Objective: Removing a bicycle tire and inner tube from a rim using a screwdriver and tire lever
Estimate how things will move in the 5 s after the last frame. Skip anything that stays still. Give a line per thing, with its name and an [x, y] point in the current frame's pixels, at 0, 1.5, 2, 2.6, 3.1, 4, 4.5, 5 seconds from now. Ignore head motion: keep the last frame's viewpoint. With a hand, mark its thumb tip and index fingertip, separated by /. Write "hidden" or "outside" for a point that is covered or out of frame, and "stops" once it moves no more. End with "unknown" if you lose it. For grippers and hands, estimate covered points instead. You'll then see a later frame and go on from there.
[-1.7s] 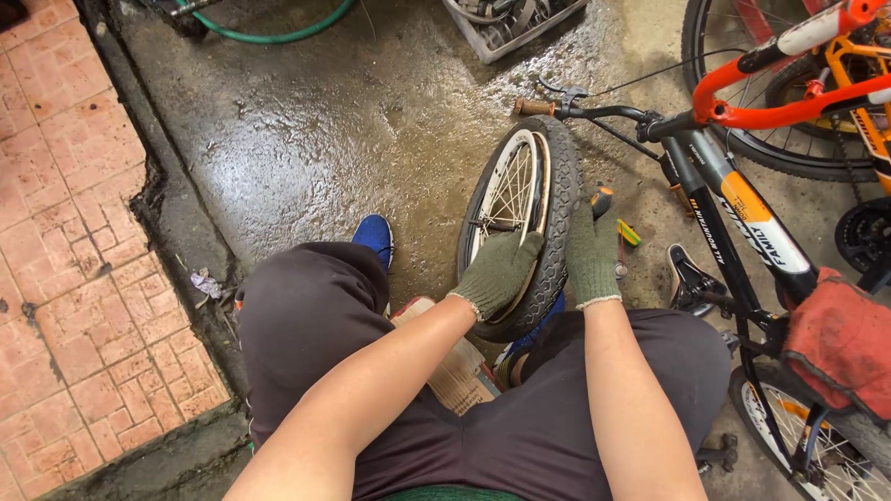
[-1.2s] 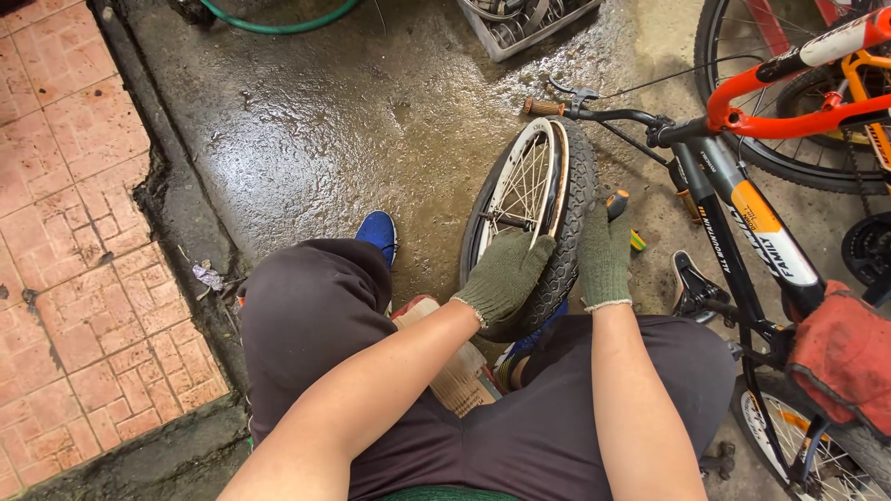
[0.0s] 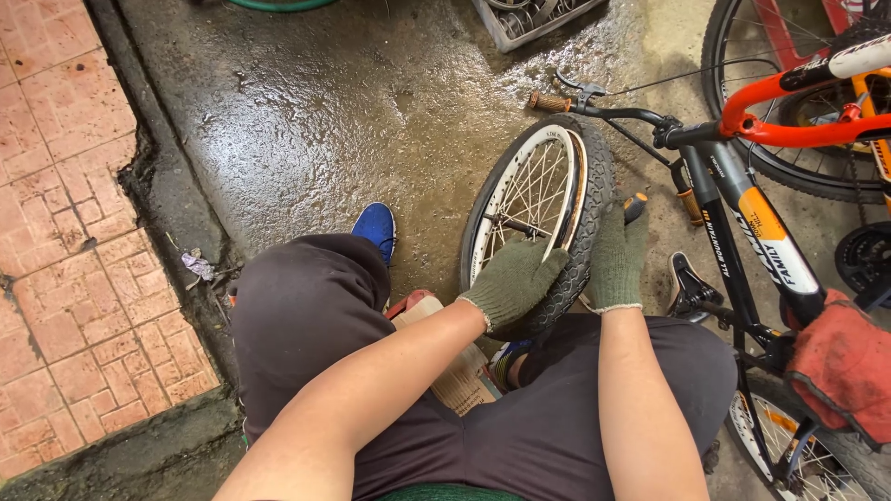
white spoked bicycle rim: [526, 218] [531, 211] [531, 213] [532, 210] [536, 212] [511, 176] [503, 203] [508, 203]
black bicycle tire: [588, 228] [577, 227] [573, 235] [574, 233] [573, 238] [526, 195] [476, 196] [491, 197]
orange and black screwdriver: [632, 210] [618, 216] [614, 224] [605, 235] [603, 246] [554, 224] hidden hidden
left hand: [566, 253]/[552, 262] [558, 241]/[535, 236] [561, 229]/[558, 193] [562, 223]/[554, 210] [557, 229]/[553, 214] [538, 273]/[493, 186] [510, 253]/[460, 176] [511, 229]/[483, 191]
right hand: [616, 194]/[636, 199] [605, 206]/[609, 202] [594, 225]/[596, 223] [564, 223]/[586, 224] [570, 234]/[582, 237] [532, 214]/[529, 221] [481, 210]/[471, 240] [485, 223]/[476, 222]

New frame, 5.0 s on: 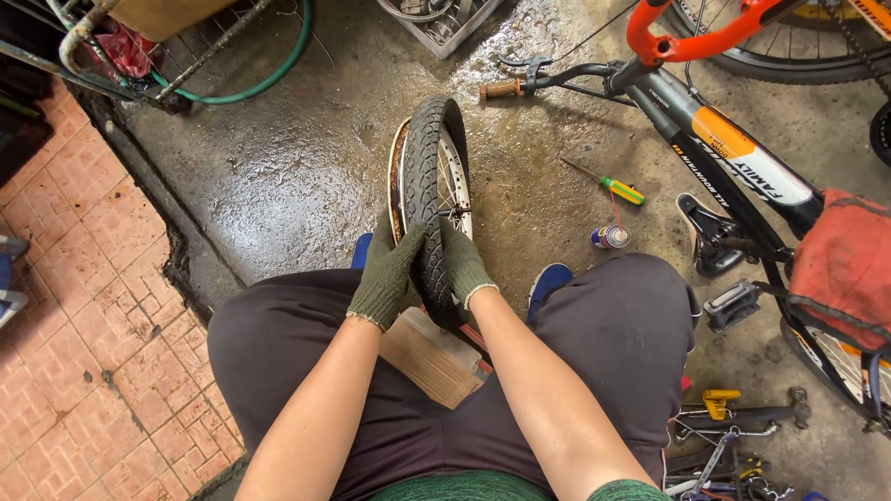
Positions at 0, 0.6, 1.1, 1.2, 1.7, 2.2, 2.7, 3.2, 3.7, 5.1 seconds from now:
white spoked bicycle rim: [443, 202] [440, 208] [496, 210] [499, 212] [508, 217] [506, 219] [503, 220] [498, 219] [490, 220] [468, 204]
black bicycle tire: [425, 202] [463, 211] [543, 216] [554, 220] [574, 230] [565, 229] [561, 235] [556, 241] [541, 235] [502, 208]
orange and black screwdriver: hidden hidden hidden hidden hidden hidden [615, 217] [598, 199] [578, 207] [525, 213]
left hand: [437, 224]/[411, 199] [430, 252]/[428, 248] [479, 258]/[467, 265] [486, 267]/[473, 268] [488, 285]/[485, 277] [486, 277]/[478, 275] [483, 255]/[478, 274] [482, 244]/[482, 269] [485, 260]/[479, 252] [470, 224]/[449, 213]
right hand: [430, 226]/[433, 227] [459, 240]/[461, 226] [534, 245]/[531, 234] [549, 246]/[545, 235] [588, 244]/[584, 235] [584, 216]/[581, 209] [592, 195]/[587, 195] [546, 185]/[598, 178] [515, 185]/[564, 188] [496, 210]/[524, 209]

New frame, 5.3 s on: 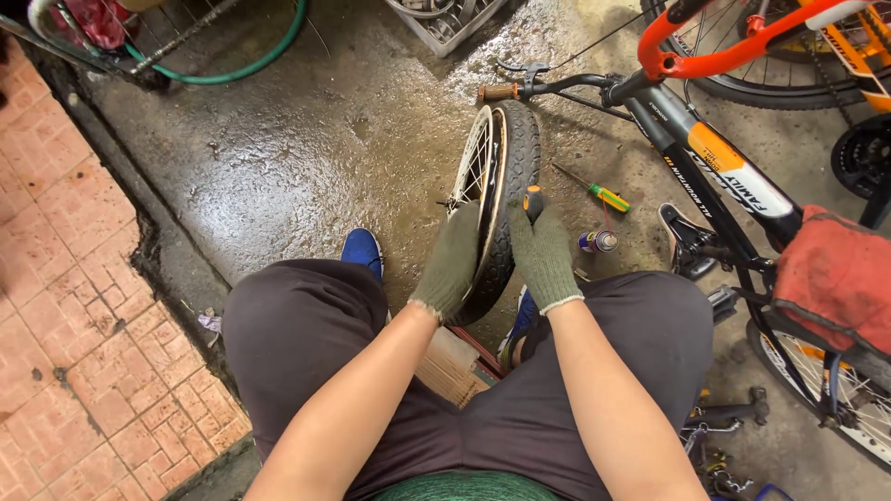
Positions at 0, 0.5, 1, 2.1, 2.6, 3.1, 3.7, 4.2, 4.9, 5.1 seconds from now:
white spoked bicycle rim: [477, 199] [441, 192] [415, 189] [455, 195] [451, 188] [446, 193] [467, 201] [466, 214] [467, 227] [466, 226]
orange and black screwdriver: [533, 205] [528, 194] [534, 193] [530, 195] [529, 196] [529, 195] [529, 194] [536, 201] [559, 208] [557, 203]
left hand: [481, 207]/[490, 198] [445, 181]/[427, 178] [393, 157]/[396, 163] [417, 187]/[450, 203] [459, 196]/[453, 201] [450, 202]/[443, 205] [471, 225]/[469, 231] [490, 256]/[490, 246] [497, 275]/[491, 269] [505, 276]/[495, 270]
right hand: [513, 199]/[536, 201] [510, 197]/[526, 184] [511, 196]/[524, 183] [507, 196]/[516, 183] [505, 201]/[515, 188] [507, 200]/[514, 192] [507, 198]/[514, 189] [516, 207]/[528, 196] [527, 202]/[555, 191] [524, 199]/[552, 189]

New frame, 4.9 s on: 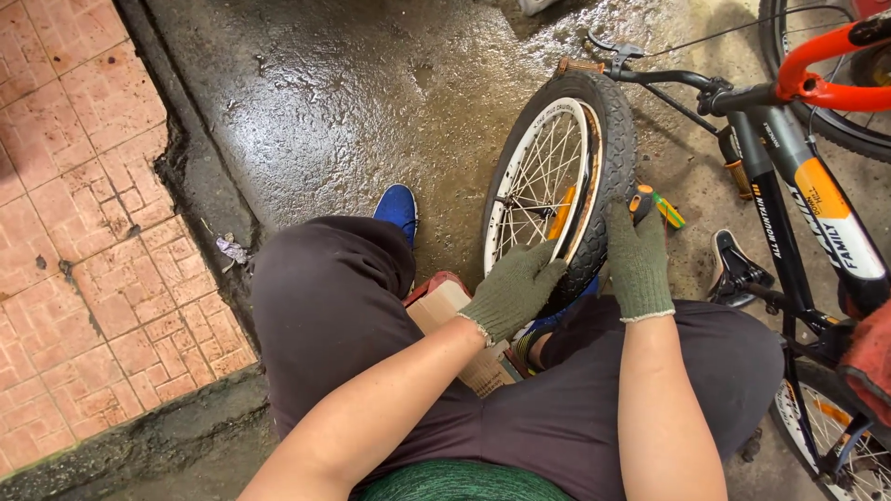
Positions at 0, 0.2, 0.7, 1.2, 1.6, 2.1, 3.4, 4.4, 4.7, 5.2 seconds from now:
black bicycle tire: [604, 202] [604, 199] [609, 199] [630, 191] [629, 195] [632, 198] [631, 202] [635, 194] [630, 195] [624, 194]
orange and black screwdriver: [640, 205] [640, 199] [642, 207] [652, 217] [649, 220] [646, 220] [658, 227] [664, 218] [655, 220] [642, 211]
left hand: [565, 262]/[554, 254] [571, 265]/[557, 255] [575, 257]/[567, 243] [591, 267]/[590, 235] [594, 277]/[586, 237] [563, 222]/[515, 224] [551, 204]/[529, 222] [566, 220]/[514, 204] [554, 214]/[536, 204] [552, 214]/[529, 200]
right hand: [609, 191]/[638, 186] [608, 186]/[635, 182] [616, 194]/[623, 193] [591, 214]/[662, 188] [584, 225]/[658, 197] [586, 213]/[662, 197] [646, 204]/[641, 199] [640, 205]/[650, 197] [631, 204]/[648, 202] [580, 200]/[651, 194]

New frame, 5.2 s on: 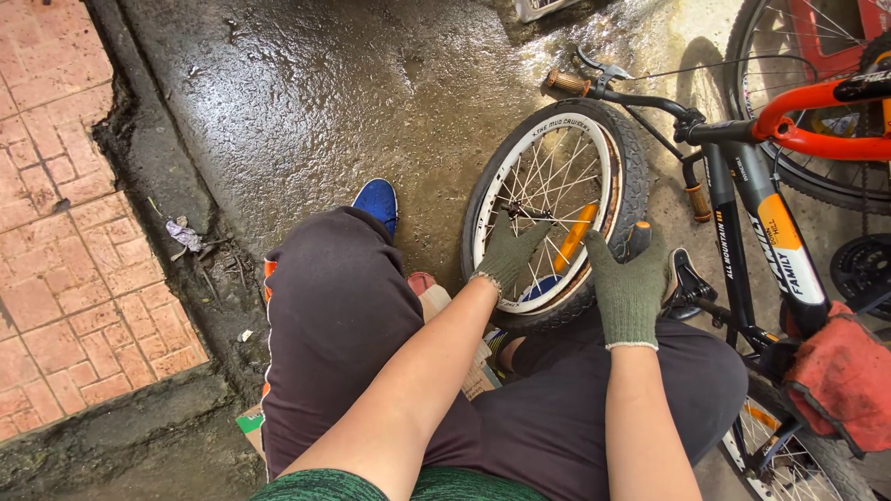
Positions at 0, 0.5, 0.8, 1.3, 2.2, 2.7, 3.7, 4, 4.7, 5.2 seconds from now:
white spoked bicycle rim: [546, 213] [546, 214] [544, 215] [536, 223] [553, 187] [560, 181] [576, 154] [577, 157] [545, 179] [518, 171]
black bicycle tire: [625, 220] [626, 220] [623, 228] [592, 238] [587, 206] [584, 204] [572, 196] [572, 201] [535, 152] [495, 141]
orange and black screwdriver: [639, 239] [641, 230] [639, 237] [620, 233] [597, 222] [587, 218] [583, 217] [598, 215] [643, 217] [587, 207]
left hand: [546, 226]/[521, 207] [550, 224]/[517, 204] [516, 195]/[517, 212] [604, 189]/[592, 163] [585, 170]/[583, 129] [615, 147]/[594, 115] [596, 160]/[572, 123] [590, 239]/[565, 154] [541, 184]/[531, 99] [502, 160]/[492, 85]
right hand: [585, 221]/[647, 223] [594, 219]/[651, 223] [587, 226]/[648, 230] [561, 232]/[598, 221] [568, 225]/[584, 223] [558, 221]/[567, 219] [574, 205]/[563, 212] [591, 202]/[578, 201] [640, 203]/[628, 201] [578, 207]/[575, 194]

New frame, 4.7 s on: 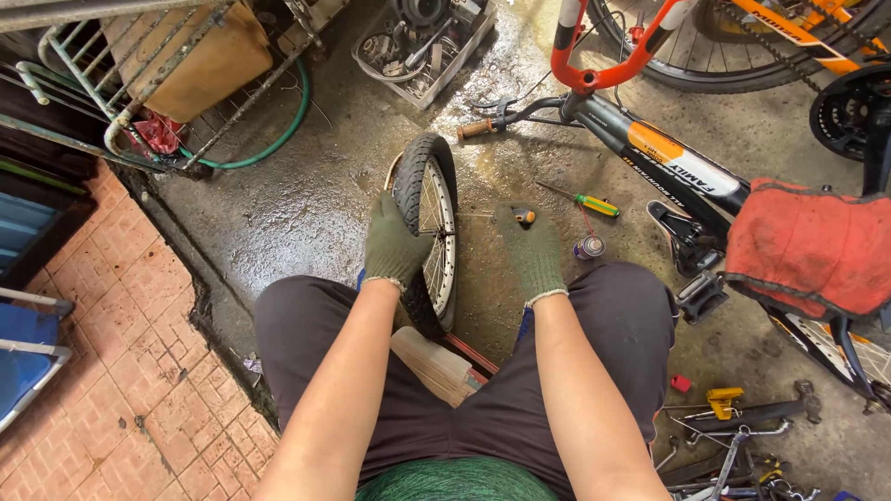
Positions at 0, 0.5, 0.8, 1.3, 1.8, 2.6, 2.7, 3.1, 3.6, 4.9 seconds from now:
black bicycle tire: [409, 223] [395, 230] [384, 232] [398, 222] [438, 214] [430, 198] [432, 194] [437, 186] stops
orange and black screwdriver: [517, 216] [477, 233] [432, 250] [489, 233] [469, 187] [528, 261] [528, 276] [532, 244] [523, 234] [513, 216]
left hand: [424, 240]/[387, 195] [404, 239]/[373, 200] [399, 240]/[364, 203] [400, 230]/[386, 187] [417, 249]/[422, 189] [414, 224]/[409, 174] [413, 218]/[409, 169] [415, 216]/[406, 171] [428, 214]/[410, 175] [435, 216]/[422, 187]
right hand: [498, 210]/[502, 211] [462, 238]/[469, 230] [429, 251]/[437, 248] [482, 246]/[492, 237] [467, 219]/[469, 182] [524, 271]/[534, 274] [527, 285]/[536, 285] [533, 250]/[539, 252] [519, 244]/[522, 235] [510, 221]/[516, 219]

